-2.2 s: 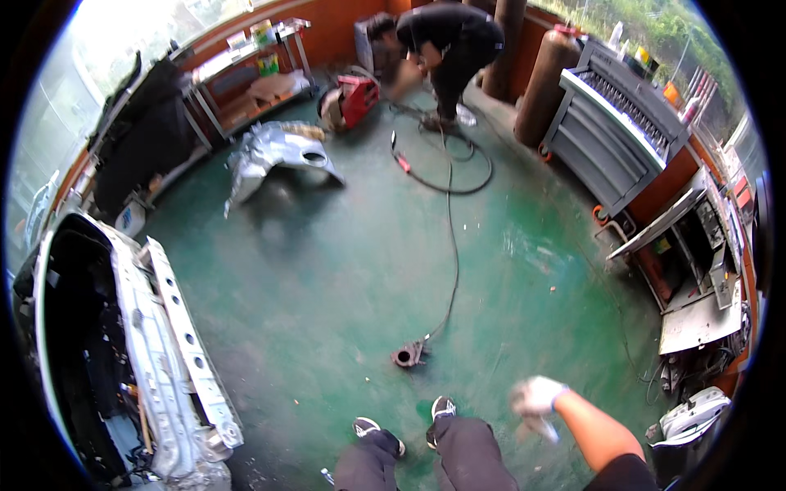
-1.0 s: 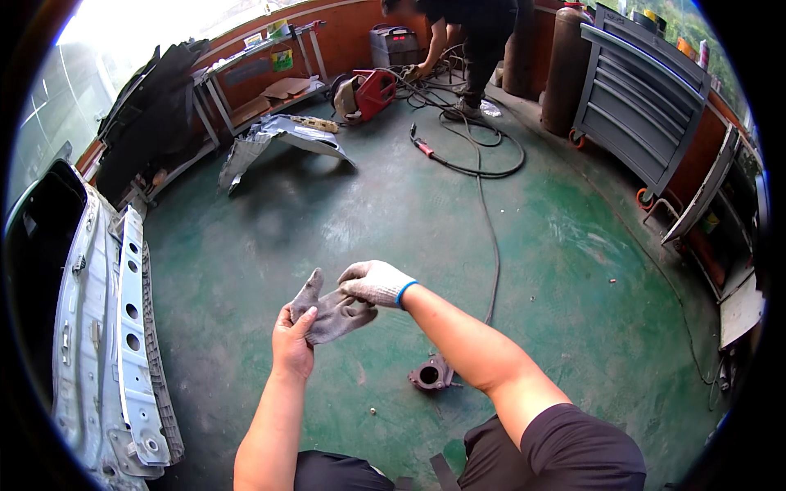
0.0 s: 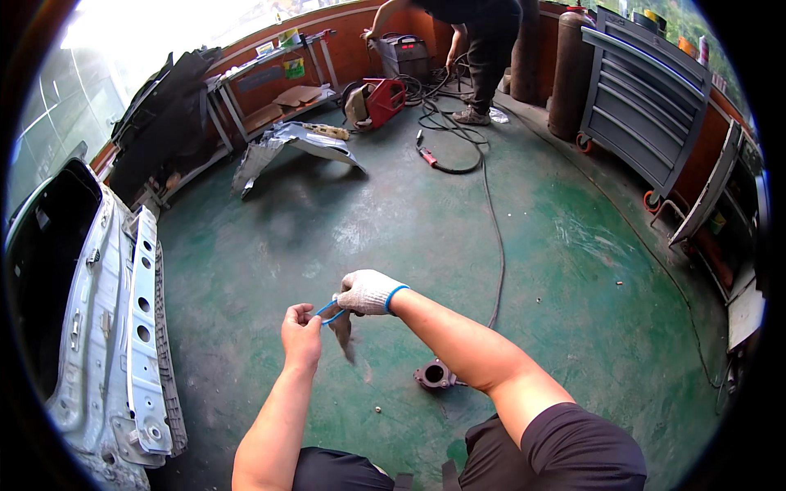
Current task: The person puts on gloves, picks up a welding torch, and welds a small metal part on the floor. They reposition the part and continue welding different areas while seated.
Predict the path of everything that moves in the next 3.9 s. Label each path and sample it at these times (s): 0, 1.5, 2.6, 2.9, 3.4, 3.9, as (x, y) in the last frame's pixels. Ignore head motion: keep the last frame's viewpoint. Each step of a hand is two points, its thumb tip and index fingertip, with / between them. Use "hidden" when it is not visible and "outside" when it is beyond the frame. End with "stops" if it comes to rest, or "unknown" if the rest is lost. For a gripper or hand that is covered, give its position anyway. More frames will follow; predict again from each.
left hand: (317, 317)/(311, 307) (325, 290)/(332, 286) (319, 238)/(380, 246) (329, 249)/(381, 251) (308, 248)/(360, 261) (329, 242)/(378, 255)
right hand: (339, 304)/(348, 304) (329, 349)/(332, 351) (370, 260)/(364, 261) (384, 256)/(382, 257) (319, 312)/(327, 297) (370, 272)/(366, 266)

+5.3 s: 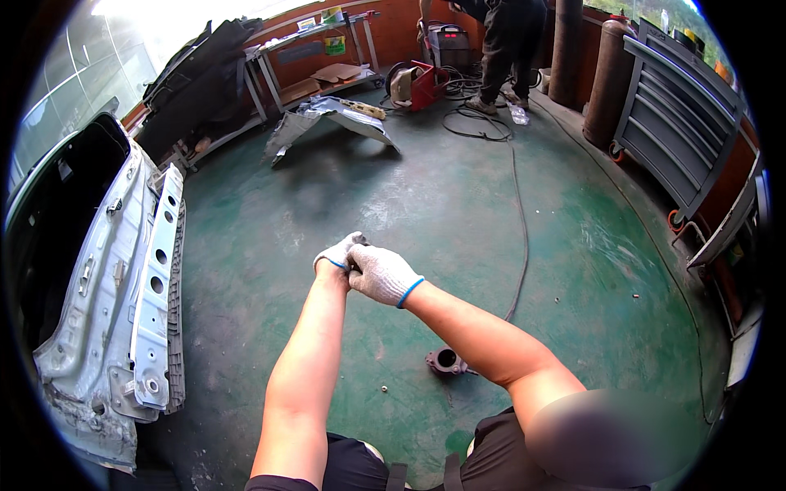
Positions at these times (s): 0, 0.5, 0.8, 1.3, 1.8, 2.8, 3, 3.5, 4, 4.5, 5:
left hand: (359, 228)/(362, 240) (328, 214)/(363, 232) (373, 287)/(370, 285) (415, 288)/(414, 282) (300, 321)/(300, 321) (326, 314)/(325, 316) (328, 313)/(326, 314) (332, 312)/(330, 315) (337, 312)/(334, 316) (348, 309)/(341, 309) (357, 317)/(350, 318)
right hand: (351, 274)/(353, 265) (343, 309)/(344, 295) (344, 291)/(350, 278) (376, 290)/(370, 279) (427, 269)/(424, 266) (493, 309)/(495, 315) stops

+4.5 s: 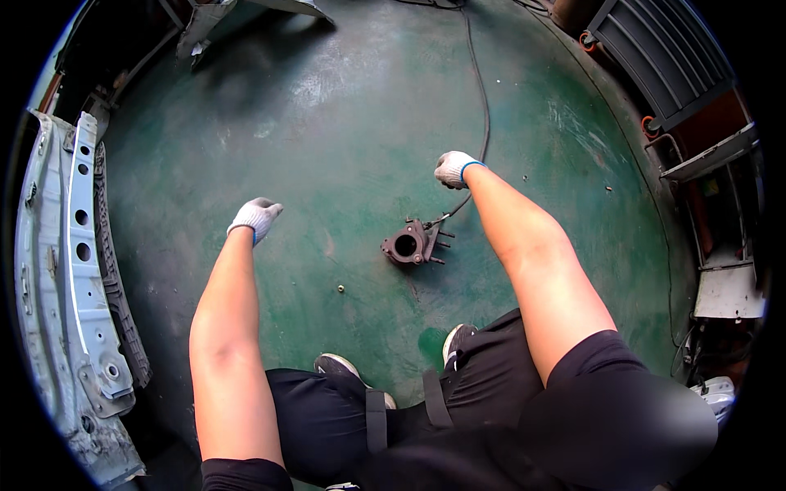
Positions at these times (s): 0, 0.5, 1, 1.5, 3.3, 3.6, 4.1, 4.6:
welding torch with red handle: hidden hidden (506, 128) (506, 128) (212, 158) (481, 137) (362, 106) (355, 129)
left hand: (279, 207)/(272, 208) (291, 214)/(284, 215) (288, 210)/(285, 214) (306, 145)/(281, 127) (269, 120)/(279, 127) (502, 165)/(498, 170) (389, 111)/(388, 120) (430, 130)/(441, 145)
right hand: (439, 177)/(447, 184) (440, 182)/(445, 188) (575, 39)/(539, 33) (317, 19)/(349, 1) (627, 233)/(637, 234) (646, 408)/(654, 405) (520, 380)/(531, 377) (524, 212)/(520, 215)

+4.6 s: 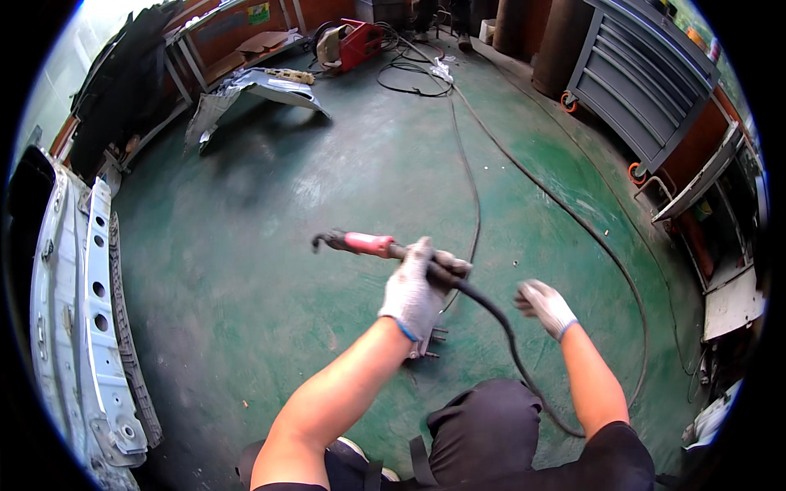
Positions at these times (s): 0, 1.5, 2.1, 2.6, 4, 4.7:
welding torch with red handle: (359, 243) (457, 387) (503, 354) (497, 338) (503, 328) (498, 331)
left hand: (425, 243)/(436, 255) (397, 375)/(397, 356) (485, 353)/(487, 327) (464, 330)/(461, 302) (441, 314)/(434, 281) (448, 331)/(450, 303)
right hand: (524, 296)/(522, 298) (458, 407)/(460, 405) (501, 375)/(511, 379) (496, 360)/(510, 364) (501, 351)/(514, 356) (498, 356)/(509, 358)

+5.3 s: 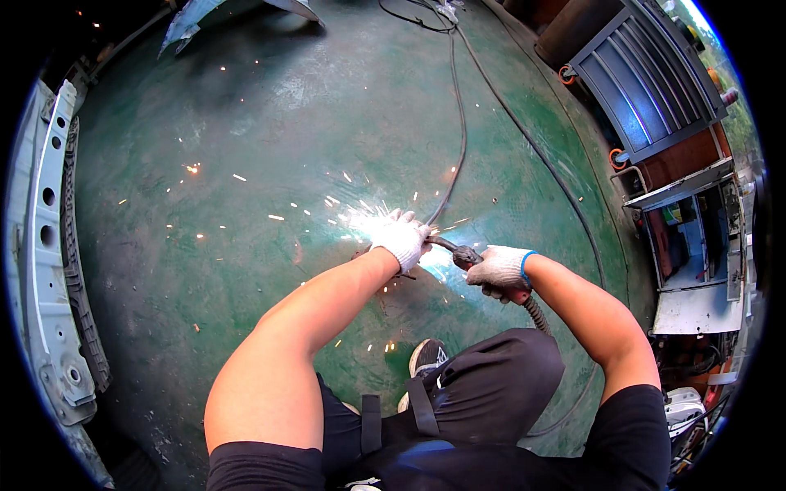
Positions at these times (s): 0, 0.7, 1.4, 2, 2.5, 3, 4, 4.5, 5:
welding torch with red handle: (467, 258) (482, 249) (498, 261) (493, 282) (493, 295) (497, 300) (496, 294) stops
left hand: (429, 248)/(425, 236) (399, 217)/(402, 183) (374, 342)/(366, 332) (467, 262)/(459, 252) (473, 264)/(461, 267) (468, 270)/(462, 273) (473, 267)/(465, 269) stops
right hand: (471, 281)/(482, 286) (487, 276)/(494, 281) (510, 291)/(486, 289) (496, 310)/(497, 317) (494, 320)/(497, 321) (503, 331)/(507, 329) (498, 323)/(505, 320) (497, 321)/(505, 319) (494, 317)/(503, 315)

